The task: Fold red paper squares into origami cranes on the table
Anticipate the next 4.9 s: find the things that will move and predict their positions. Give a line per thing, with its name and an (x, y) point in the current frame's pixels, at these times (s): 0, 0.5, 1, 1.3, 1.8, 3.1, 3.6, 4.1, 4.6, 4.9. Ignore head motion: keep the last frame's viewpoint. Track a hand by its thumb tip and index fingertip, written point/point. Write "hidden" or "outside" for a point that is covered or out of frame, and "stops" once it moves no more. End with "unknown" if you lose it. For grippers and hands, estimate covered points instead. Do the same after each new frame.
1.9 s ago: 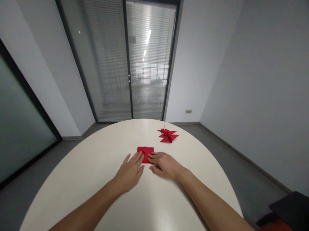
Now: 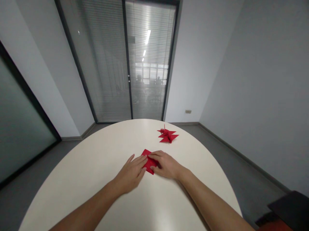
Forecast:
left hand: (145, 169)/(151, 161) (145, 170)/(150, 160) (145, 167)/(148, 159) (141, 161)/(143, 158) (140, 162)/(145, 153) (142, 163)/(145, 155) (142, 162)/(144, 161) (140, 163)/(143, 163) stops
right hand: (152, 168)/(147, 157) (153, 173)/(146, 159) (152, 174)/(147, 159) (153, 175)/(147, 160) (151, 178)/(145, 160) (150, 178)/(144, 156) (152, 173)/(146, 155) (156, 166)/(149, 162) (156, 160)/(154, 160) (156, 157)/(155, 158)

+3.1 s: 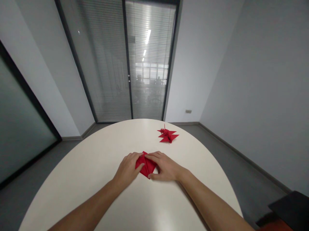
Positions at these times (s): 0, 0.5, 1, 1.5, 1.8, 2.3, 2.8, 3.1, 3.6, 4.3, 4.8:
left hand: (141, 163)/(144, 155) (141, 162)/(143, 161) (139, 163)/(143, 164) (141, 163)/(142, 164) (141, 162)/(141, 163) (139, 160)/(139, 162) (139, 159)/(138, 162) (140, 160)/(140, 160) (137, 161)/(139, 162) (138, 158)/(142, 157) (139, 158)/(141, 156)
right hand: (150, 178)/(144, 157) (152, 173)/(145, 155) (155, 166)/(149, 162) (155, 160)/(153, 160) (155, 157)/(154, 158) (153, 159)/(154, 157) (153, 156)/(154, 156) (153, 158)/(153, 155) (154, 158)/(153, 155) (152, 157)/(152, 154) (150, 157)/(150, 156)

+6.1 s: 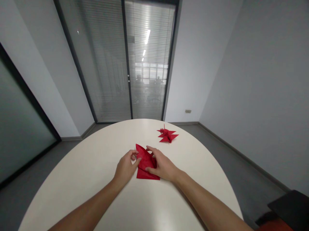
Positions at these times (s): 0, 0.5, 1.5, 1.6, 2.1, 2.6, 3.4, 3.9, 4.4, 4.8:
left hand: (139, 157)/(138, 153) (138, 161)/(137, 153) (140, 164)/(145, 156) (140, 164)/(143, 155) (138, 162)/(138, 153) (140, 164)/(144, 156) (137, 161)/(140, 154) (145, 174)/(146, 160) (144, 173)/(146, 160) (136, 164)/(142, 161)
right hand: (147, 170)/(147, 147) (148, 172)/(146, 150) (148, 170)/(141, 163) (148, 170)/(141, 164) (150, 169)/(142, 164) (155, 174)/(149, 172) (156, 173)/(155, 175) (158, 169)/(158, 174) (159, 167)/(157, 170) (160, 164)/(157, 164)

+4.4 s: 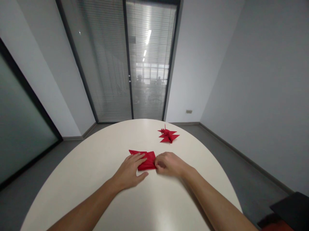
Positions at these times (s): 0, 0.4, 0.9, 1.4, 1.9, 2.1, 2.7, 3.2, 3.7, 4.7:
left hand: (146, 172)/(148, 160) (138, 163)/(143, 160) (141, 159)/(142, 159) (139, 154)/(139, 152) (137, 158)/(139, 153) (141, 162)/(146, 157) (143, 165)/(150, 159) (141, 165)/(147, 158) (142, 166)/(147, 162) (141, 164)/(144, 163)
right hand: (161, 167)/(158, 169) (161, 164)/(158, 164) (155, 159)/(152, 160) (155, 151)/(154, 154) (155, 154)/(156, 157) (156, 155)/(157, 158) (151, 164)/(146, 153) (153, 167)/(149, 154) (149, 175)/(148, 164) (155, 163)/(150, 162)

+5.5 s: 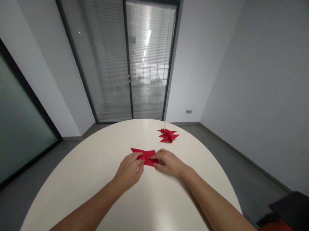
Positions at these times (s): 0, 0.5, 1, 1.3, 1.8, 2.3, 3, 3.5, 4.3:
left hand: (141, 164)/(145, 162) (142, 164)/(146, 159) (139, 168)/(146, 161) (140, 168)/(146, 160) (141, 171)/(149, 159) (143, 170)/(149, 160) (143, 167)/(149, 159) (144, 167)/(149, 159) (145, 173)/(153, 163)
right hand: (155, 164)/(149, 161) (156, 169)/(147, 163) (154, 165)/(150, 165) (155, 166)/(149, 162) (154, 160)/(149, 154) (152, 162)/(148, 162) (149, 171)/(148, 156) (149, 172)/(148, 156) (151, 167)/(148, 157)

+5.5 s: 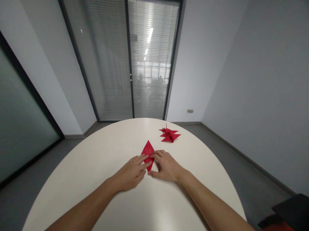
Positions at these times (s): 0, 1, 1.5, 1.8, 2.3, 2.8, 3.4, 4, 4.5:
partly folded red origami paper: (148, 157) (148, 160) (148, 161) (148, 162) (147, 164) (148, 163) stops
left hand: (145, 171)/(153, 164) (146, 166)/(149, 161) (147, 163)/(148, 154) (146, 162)/(147, 158) (140, 164)/(145, 162) (140, 160)/(143, 160) (138, 157)/(140, 159) (139, 159)/(139, 159) (141, 158)/(140, 161)
right hand: (149, 173)/(149, 158) (150, 167)/(149, 156) (151, 163)/(151, 157) (151, 164)/(153, 161) (152, 166)/(152, 161) (154, 171)/(154, 162) (153, 171)/(154, 164) (153, 160)/(152, 157) (155, 157)/(154, 154)

